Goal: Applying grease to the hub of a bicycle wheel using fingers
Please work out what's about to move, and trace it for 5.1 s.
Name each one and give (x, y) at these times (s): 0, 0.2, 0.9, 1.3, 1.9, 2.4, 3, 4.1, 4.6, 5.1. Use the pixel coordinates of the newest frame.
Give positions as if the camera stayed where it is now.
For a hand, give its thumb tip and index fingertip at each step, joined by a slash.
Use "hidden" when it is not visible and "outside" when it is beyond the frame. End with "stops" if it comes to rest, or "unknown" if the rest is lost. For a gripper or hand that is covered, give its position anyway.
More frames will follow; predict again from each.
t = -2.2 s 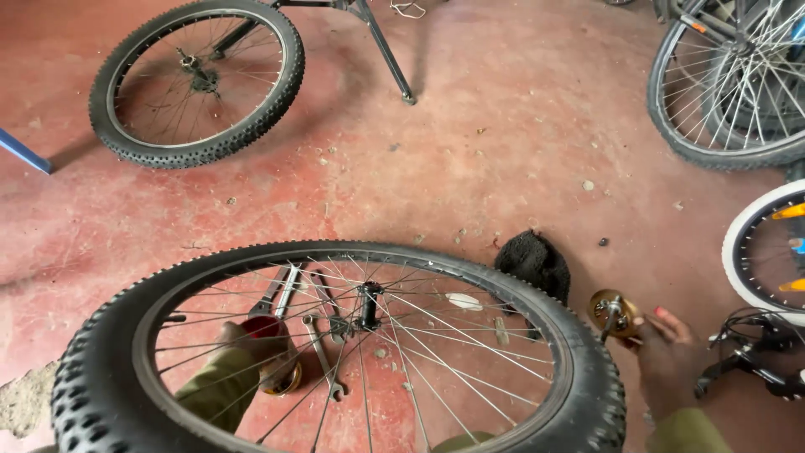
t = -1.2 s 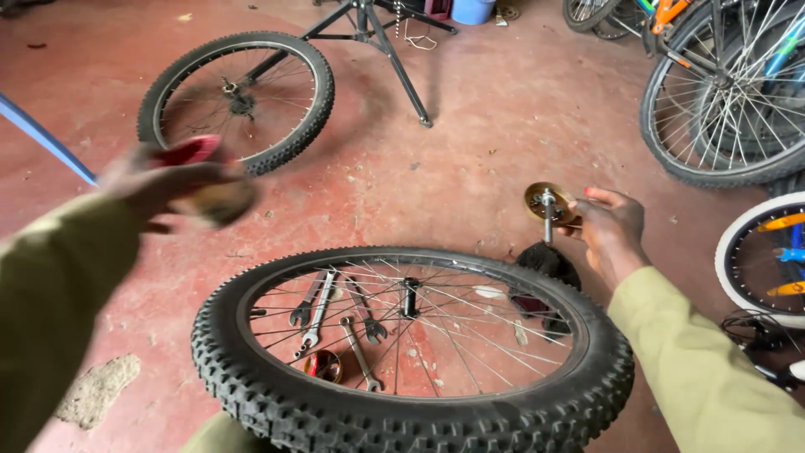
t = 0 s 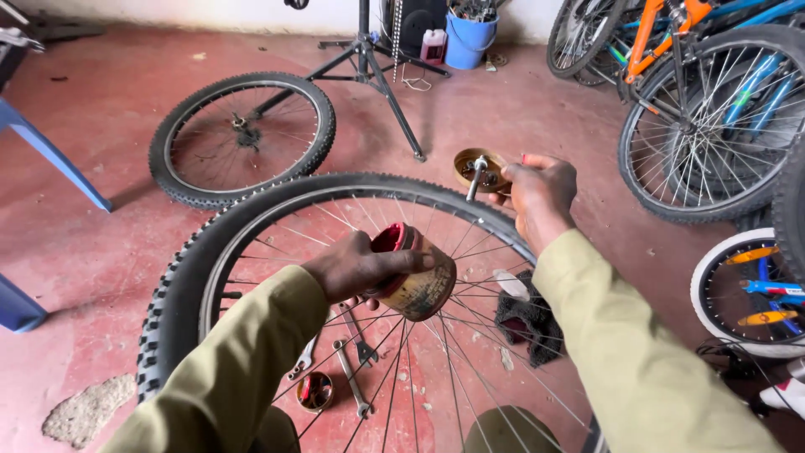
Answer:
red grease jar: (413, 271) (387, 288) (335, 304) (355, 241) (339, 230) (330, 223) (319, 222) stops
gold lid with ball bearings: (482, 170) (469, 187) (469, 239) (465, 240) (463, 245) (447, 245) (381, 255) (342, 244) (322, 239) (354, 242)
metal wheel axle: (475, 180) (462, 198) (460, 253) (453, 256) (452, 260) (438, 264) (376, 279) (363, 245) (365, 272) (376, 313)
left hand: (428, 263)/(399, 284) (412, 276)/(380, 285) (354, 294)/(332, 254) (379, 282)/(342, 209) (374, 276)/(342, 212) (361, 210)/(361, 222) (341, 237)/(395, 239) (291, 225)/(362, 218) (275, 210)/(338, 204) (309, 208)/(376, 219)
right hand: (500, 169)/(520, 163) (490, 183)/(511, 178) (490, 239)/(511, 226) (484, 240)/(508, 229) (481, 241)/(505, 230) (470, 241)/(493, 227) (401, 253)/(433, 222) (388, 266)/(415, 223) (372, 284)/(405, 251) (397, 254)/(364, 238)

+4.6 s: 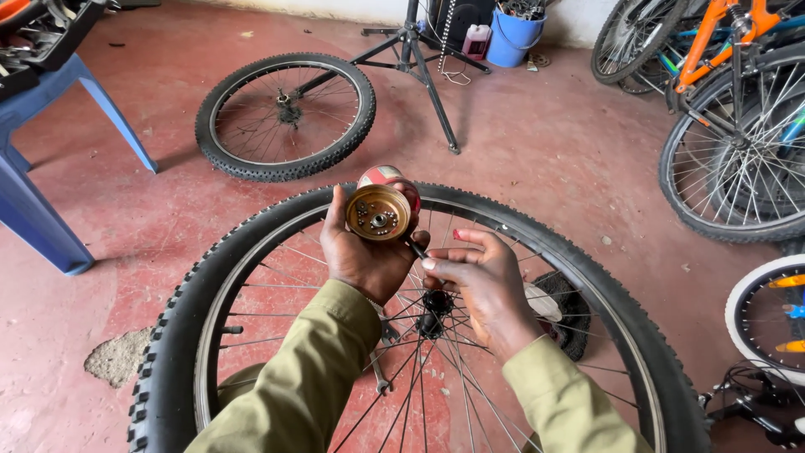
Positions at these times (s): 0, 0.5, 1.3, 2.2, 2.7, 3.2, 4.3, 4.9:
gold lid with ball bearings: (379, 213) (409, 219) (401, 214) (344, 224) (355, 173) (362, 163) (357, 172) (355, 172)
metal wheel axle: (416, 249) (423, 290) (416, 283) (377, 281) (404, 230) (413, 222) (410, 226) (409, 228)
left hand: (338, 179)/(398, 179) (370, 180)/(432, 199) (363, 177)/(419, 197) (301, 203)/(352, 215) (309, 156)/(364, 157) (312, 158)/(363, 155) (311, 166)/(371, 155) (309, 166)/(366, 160)
right hand: (423, 261)/(454, 234) (455, 232)/(425, 213) (459, 223)/(461, 215) (461, 308)/(468, 267) (513, 269)/(530, 217) (498, 251)/(514, 220) (496, 275)/(461, 265) (513, 273)/(467, 263)

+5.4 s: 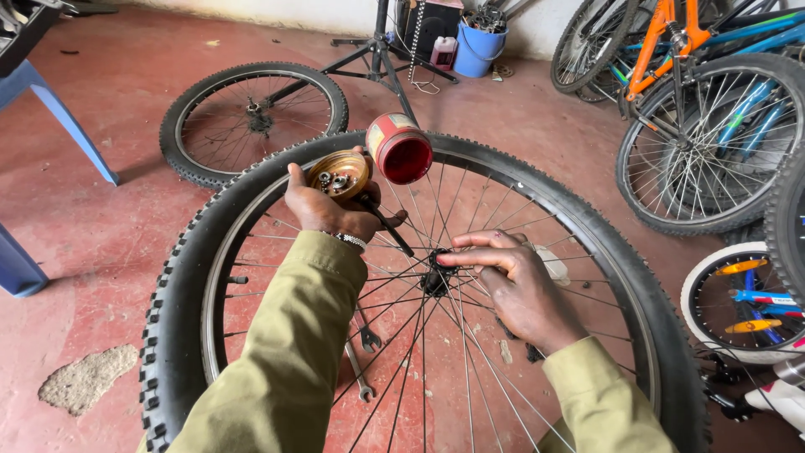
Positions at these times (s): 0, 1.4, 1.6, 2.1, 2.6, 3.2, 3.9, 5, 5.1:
gold lid with ball bearings: (338, 175) (350, 177) (356, 175) (362, 179) (367, 178) stops
metal wheel axle: (391, 230) (396, 239) (393, 242) stops
left hand: (293, 169)/(346, 164) (311, 157)/(366, 159) (315, 147)/(363, 166) (323, 150)/(371, 161) (335, 144)/(379, 161) (340, 151)/(385, 162) (346, 149)/(390, 160) (338, 149)/(372, 164) (338, 149)/(369, 164)
right hand: (483, 271)/(440, 260) (457, 215)/(444, 197) (441, 189)/(428, 175) (426, 185)/(411, 181) (418, 177)/(396, 157) (408, 186)/(381, 161) (415, 201)/(387, 183) (489, 177)/(483, 170) (489, 207)/(484, 201)

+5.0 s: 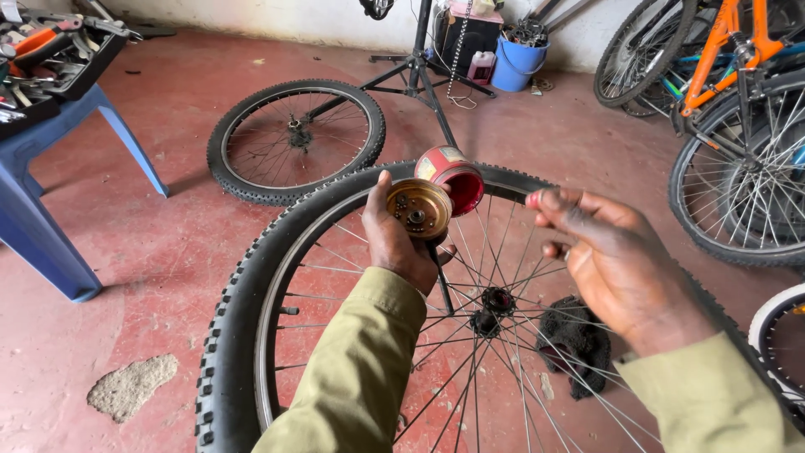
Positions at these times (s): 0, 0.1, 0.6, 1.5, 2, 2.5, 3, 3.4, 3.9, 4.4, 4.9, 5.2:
left hand: (385, 176)/(417, 191) (385, 176)/(414, 191) (382, 175)/(423, 190) (384, 178)/(424, 192) (382, 178)/(423, 190) (382, 178)/(424, 189) (381, 179)/(424, 189) (383, 179)/(425, 189) (396, 167)/(441, 185) (395, 177)/(440, 191) stops
right hand: (549, 212)/(541, 203) (547, 243)/(540, 235) (523, 279)/(502, 280) (521, 292)/(499, 300) (531, 296)/(502, 296) (525, 306)/(493, 297) (533, 285)/(501, 292) (525, 288)/(500, 304) (511, 262)/(496, 236) (468, 243)/(432, 229) (470, 235)/(436, 233) (475, 223)/(474, 212)

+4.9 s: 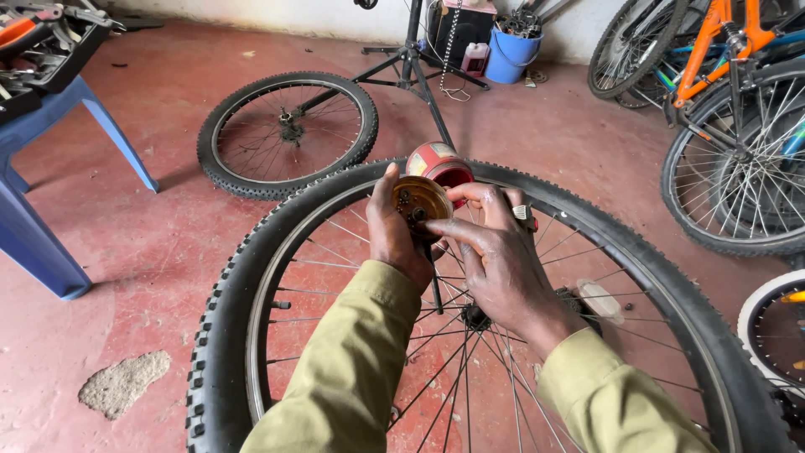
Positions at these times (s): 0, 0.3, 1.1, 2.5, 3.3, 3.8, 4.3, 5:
gold lid with ball bearings: (420, 205) (417, 206) (410, 201) (408, 203) (403, 203) stops
left hand: (391, 174)/(432, 190) (389, 169)/(431, 184) (379, 172)/(409, 188) (377, 173)/(411, 187) (376, 174)/(406, 189) (376, 174)/(406, 189) (373, 175)/(402, 190) (377, 183)/(410, 198)
right hand: (460, 228)/(426, 226) (465, 216)/(465, 205) (534, 292)/(503, 283) (493, 297)/(479, 300) (516, 313)/(487, 285) (502, 315)/(472, 294) (519, 308)/(485, 292) (499, 254)/(478, 236)

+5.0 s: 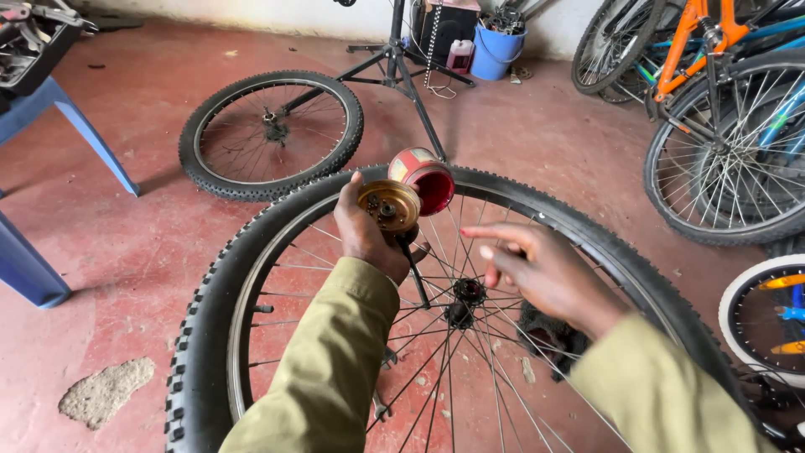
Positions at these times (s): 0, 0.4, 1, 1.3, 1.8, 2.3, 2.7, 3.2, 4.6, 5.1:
gold lid with ball bearings: (387, 206) (386, 206) (385, 205) (403, 206) (405, 205) (408, 208) (410, 208) (409, 207) (404, 207) (399, 208)
left hand: (360, 182)/(394, 196) (356, 183)/(392, 194) (356, 177)/(399, 187) (382, 169)/(416, 189) (387, 161)/(419, 186) (394, 166)/(418, 190) (397, 165)/(416, 193) (399, 167)/(420, 191) (386, 171)/(416, 192) (375, 179)/(395, 198)
right hand: (484, 250)/(462, 233) (434, 220)/(418, 209) (435, 214)/(421, 213) (464, 210)/(452, 193) (427, 228)/(394, 208) (416, 211)/(400, 190) (422, 196)/(423, 196) (415, 213)/(424, 199) (408, 207)/(408, 197) (433, 180)/(406, 201)

